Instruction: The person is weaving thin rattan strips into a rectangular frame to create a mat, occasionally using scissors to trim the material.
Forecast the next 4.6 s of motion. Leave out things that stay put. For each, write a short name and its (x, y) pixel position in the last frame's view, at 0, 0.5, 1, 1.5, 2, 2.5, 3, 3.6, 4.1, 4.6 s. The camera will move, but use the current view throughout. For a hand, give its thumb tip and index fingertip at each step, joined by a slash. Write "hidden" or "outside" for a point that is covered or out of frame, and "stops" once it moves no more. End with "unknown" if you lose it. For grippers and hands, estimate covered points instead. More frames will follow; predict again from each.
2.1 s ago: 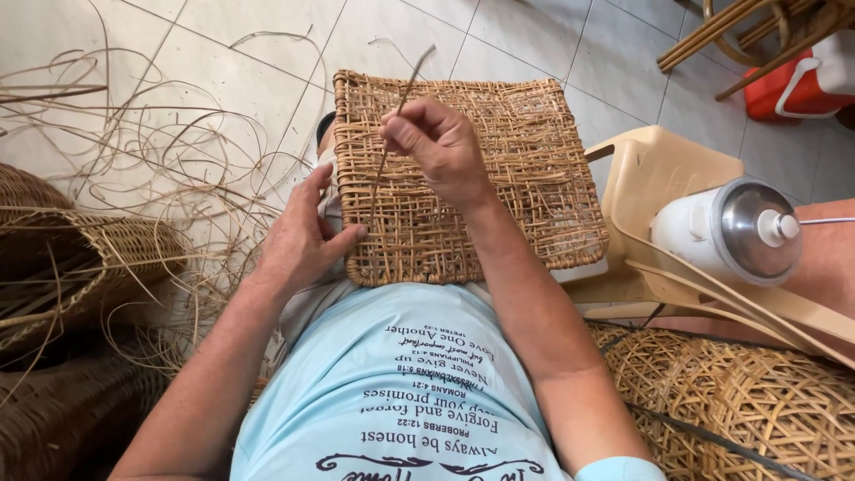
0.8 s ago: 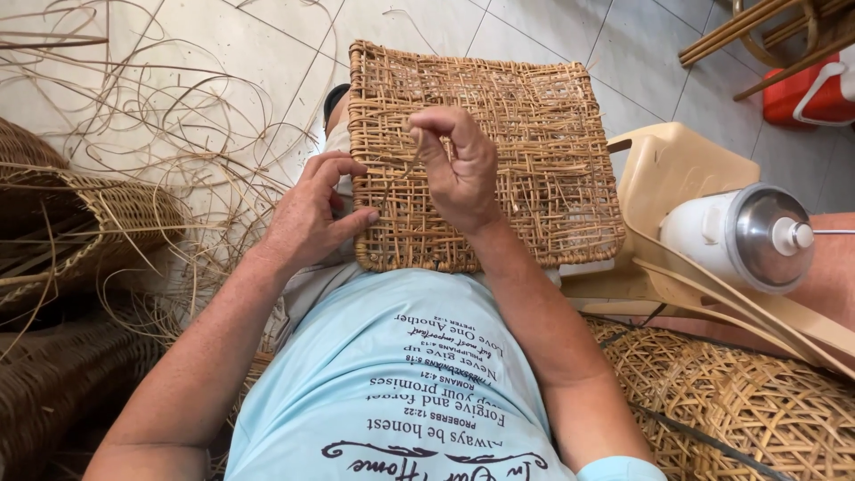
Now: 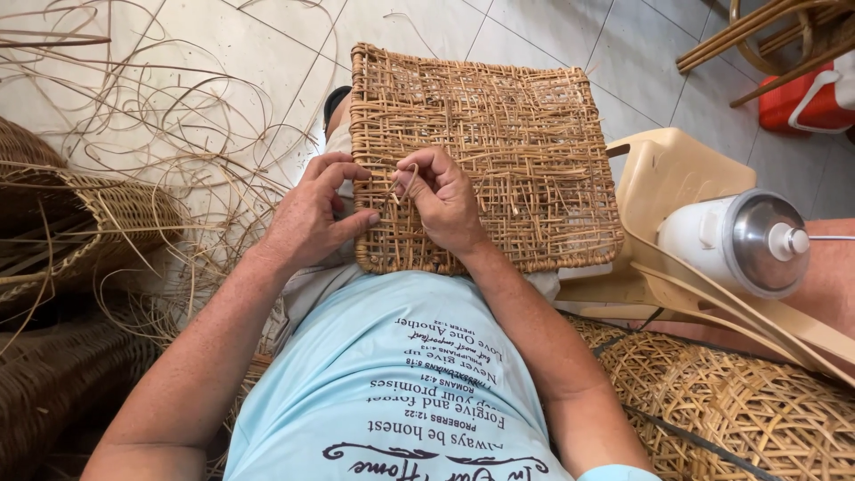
thin rattan strip: (413, 175) (404, 194) (407, 225) (391, 224) (387, 227) (386, 223) (384, 222) stops
left hand: (378, 219)/(366, 177) (376, 219)/(370, 175) (378, 223)/(375, 182) (381, 219)/(376, 183) (380, 223)/(354, 163) (381, 225)/(366, 179) (380, 222)/(378, 176) (376, 225)/(375, 178) (381, 224)/(374, 178) (376, 221)/(377, 185)
right hand: (402, 170)/(402, 163) (399, 192)/(396, 187) (407, 213)/(400, 215) (396, 212)/(385, 216) (401, 221)/(391, 227) (401, 222)/(394, 226) (398, 221)/(392, 226) (395, 228)/(390, 232) (397, 230)/(396, 235) (400, 230)/(399, 237)

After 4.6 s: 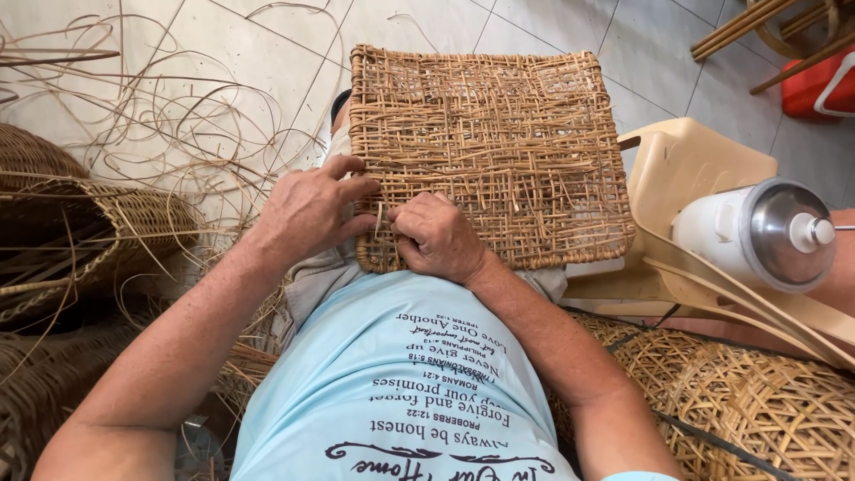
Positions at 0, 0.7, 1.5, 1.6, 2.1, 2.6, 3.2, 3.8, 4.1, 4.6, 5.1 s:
thin rattan strip: (379, 222) (377, 221) (385, 204) (386, 202) (382, 197) (386, 199) (381, 206) (376, 206) (378, 206) (385, 192) (383, 189)
left hand: (376, 222)/(376, 186) (377, 223)/(375, 185) (381, 230)/(371, 167) (380, 229)/(370, 175) (377, 227)/(370, 180) (374, 226)/(372, 181) (381, 226)/(375, 178) (377, 224)/(382, 171) (380, 224)/(382, 180) (380, 224)/(389, 167) (382, 223)/(389, 159)
right hand: (400, 230)/(399, 238) (398, 228)/(396, 235) (404, 202)/(379, 197) (410, 180)/(386, 173) (389, 174)/(382, 175) (387, 168)/(376, 174) (391, 205)/(391, 202) (383, 197)/(392, 201) (383, 195)/(393, 201) (414, 184)/(390, 184) (384, 179)/(380, 173)

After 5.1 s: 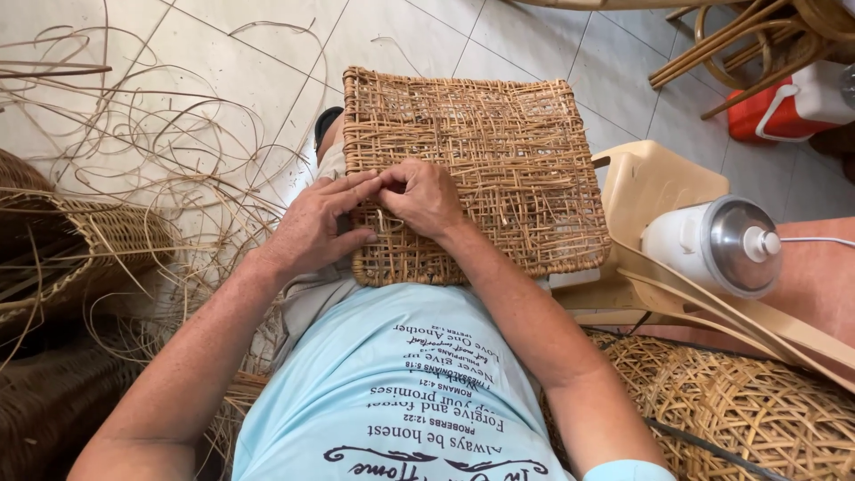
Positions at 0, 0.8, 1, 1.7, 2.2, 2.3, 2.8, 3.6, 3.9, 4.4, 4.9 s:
thin rattan strip: (375, 203) (377, 225) (380, 230) (379, 199) (380, 144) (379, 135) (363, 122) (391, 141) (396, 155) (404, 149) (399, 147)
left hand: (376, 236)/(384, 175) (382, 240)/(379, 219) (380, 240)/(378, 224) (392, 246)/(388, 241) (389, 256)/(385, 221) (387, 256)/(379, 215) (388, 260)/(367, 190) (391, 264)/(380, 204) (390, 262)/(379, 203) (393, 256)/(357, 178) (388, 267)/(366, 196)
right hand: (377, 194)/(373, 188) (373, 181)/(373, 180) (372, 180)/(373, 180) (374, 175)/(375, 176) (384, 95)/(391, 106) (388, 74)/(392, 84) (355, 60)/(368, 72) (383, 140)/(375, 138) (389, 158)/(377, 153) (400, 152)/(388, 142) (397, 145)/(383, 142)

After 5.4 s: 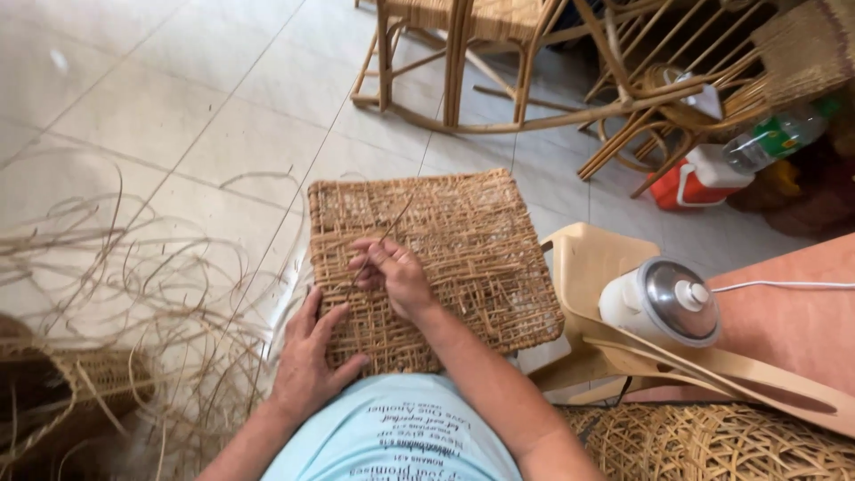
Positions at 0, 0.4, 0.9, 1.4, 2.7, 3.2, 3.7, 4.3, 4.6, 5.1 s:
thin rattan strip: (377, 246) (374, 237) (365, 241) (340, 231) (338, 224) (342, 251) (362, 260) (374, 252) (374, 270) (371, 260)
left hand: (368, 360)/(348, 308) (365, 360)/(347, 310) (363, 356)/(345, 322) (354, 351)/(338, 307) (356, 349)/(334, 303) (356, 352)/(332, 299) (357, 352)/(332, 299) (361, 353)/(329, 276) stops
right hand: (367, 247)/(352, 245) (367, 239)/(354, 240) (358, 238)/(346, 236) (333, 232)/(323, 232) (340, 222)/(331, 210) (344, 247)/(332, 242) (355, 258)/(350, 259) (369, 251)/(365, 252) (372, 260)/(365, 261) (366, 254)/(361, 254)

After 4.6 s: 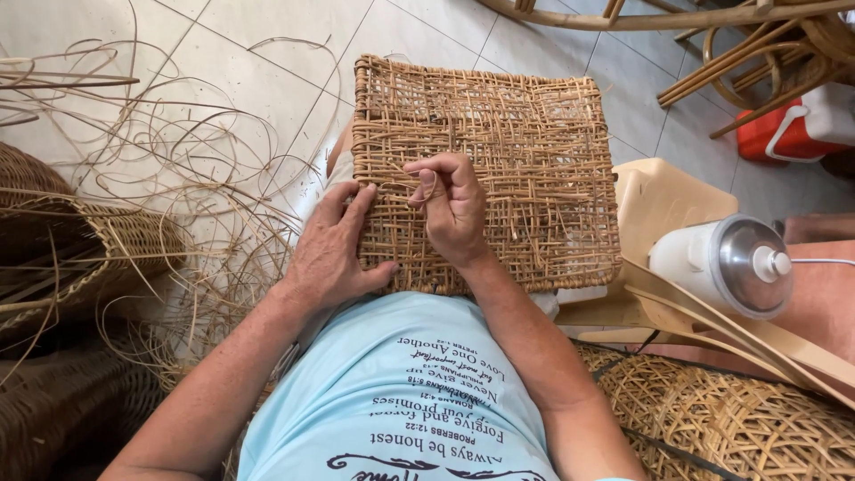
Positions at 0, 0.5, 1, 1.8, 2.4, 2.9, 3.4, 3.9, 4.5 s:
thin rattan strip: (430, 179) (427, 166) (422, 178) (406, 182) (424, 169) (421, 169) (423, 168) (418, 174) (414, 175)
left hand: (397, 269)/(373, 181) (396, 268)/(375, 184) (397, 268)/(374, 183) (400, 269)/(368, 180) (395, 274)/(362, 187) (393, 272)/(366, 192) (389, 256)/(362, 177) (387, 244)/(369, 170) (386, 246)/(368, 178)
right hand: (429, 167)/(421, 167) (422, 158)/(416, 157) (417, 172)/(414, 170) (408, 177)/(402, 176) (421, 166)/(415, 165) (417, 165)/(412, 165) (416, 163)/(411, 162) (409, 170)/(406, 166) (405, 172)/(402, 169)

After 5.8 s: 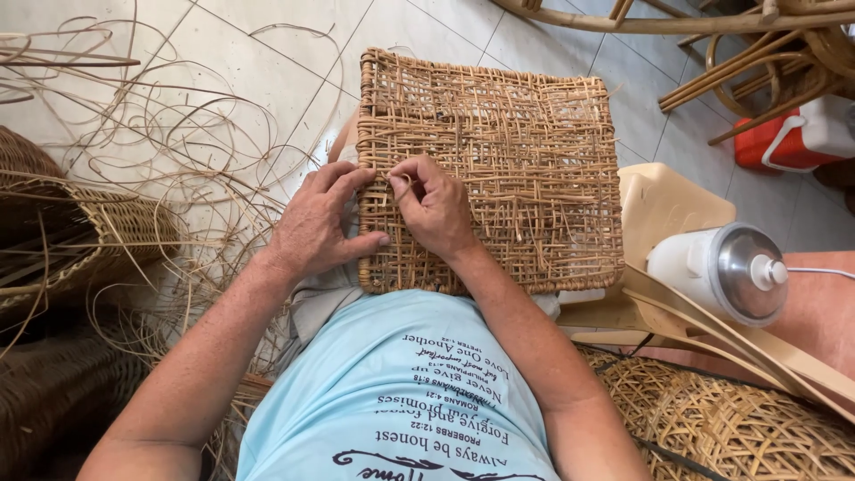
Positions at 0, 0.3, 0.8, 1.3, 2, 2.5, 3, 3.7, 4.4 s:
thin rattan strip: (403, 179) (393, 194) (416, 172) (421, 179) (412, 184) (398, 191) (410, 183) (430, 172) (425, 181)
left hand: (387, 241)/(374, 168) (387, 239)/(374, 166) (390, 240)/(377, 165) (376, 176)/(379, 163) (372, 178)/(373, 176) (366, 187)/(365, 180) (366, 184)/(367, 178) (371, 196)/(379, 182) (383, 175)/(378, 173)
right hand: (396, 175)/(393, 175) (389, 188)/(381, 187) (407, 168)/(399, 164) (411, 175)/(406, 173) (405, 181)/(399, 177) (397, 187)/(393, 186) (410, 178)/(402, 178) (422, 169)/(414, 170) (420, 174)/(412, 174)

